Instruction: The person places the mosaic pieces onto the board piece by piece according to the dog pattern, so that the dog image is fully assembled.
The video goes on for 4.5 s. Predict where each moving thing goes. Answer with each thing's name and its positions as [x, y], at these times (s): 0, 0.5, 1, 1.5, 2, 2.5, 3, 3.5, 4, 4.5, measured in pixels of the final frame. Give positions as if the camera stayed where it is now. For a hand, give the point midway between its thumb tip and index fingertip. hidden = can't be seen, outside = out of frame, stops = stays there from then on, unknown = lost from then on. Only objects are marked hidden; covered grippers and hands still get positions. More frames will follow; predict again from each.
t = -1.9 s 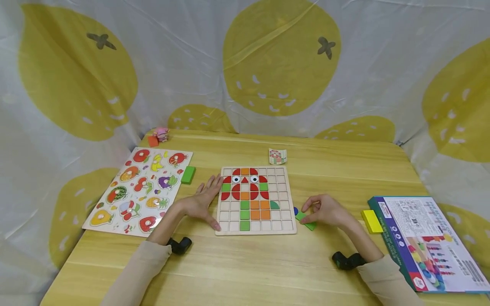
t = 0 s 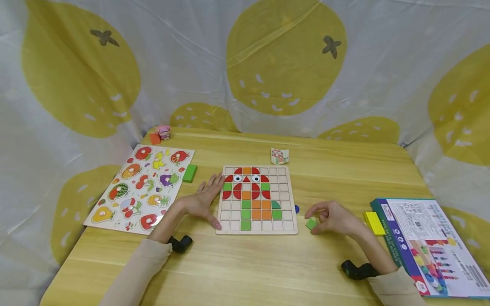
green square mosaic tile: [311, 224] [312, 222] [285, 218] [280, 222] stops
small dark blue mosaic piece: [296, 208] [296, 208] [296, 208] [296, 208] [296, 208] [296, 208] [300, 205] [302, 200] [285, 205] [287, 207]
right hand: [304, 226] [308, 224] [281, 222] [278, 225] [274, 227] [294, 208] [296, 207] [296, 204] [280, 208] [283, 209]

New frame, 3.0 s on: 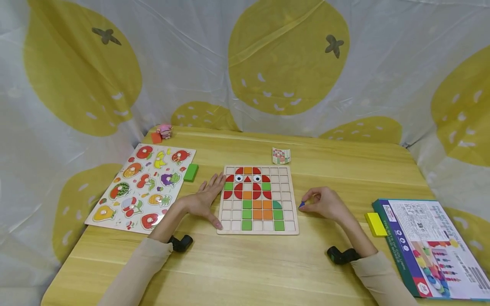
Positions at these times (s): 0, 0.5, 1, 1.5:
small dark blue mosaic piece: [302, 205] [303, 200] [287, 205] [288, 208]
right hand: [297, 207] [297, 204] [281, 208] [284, 210]

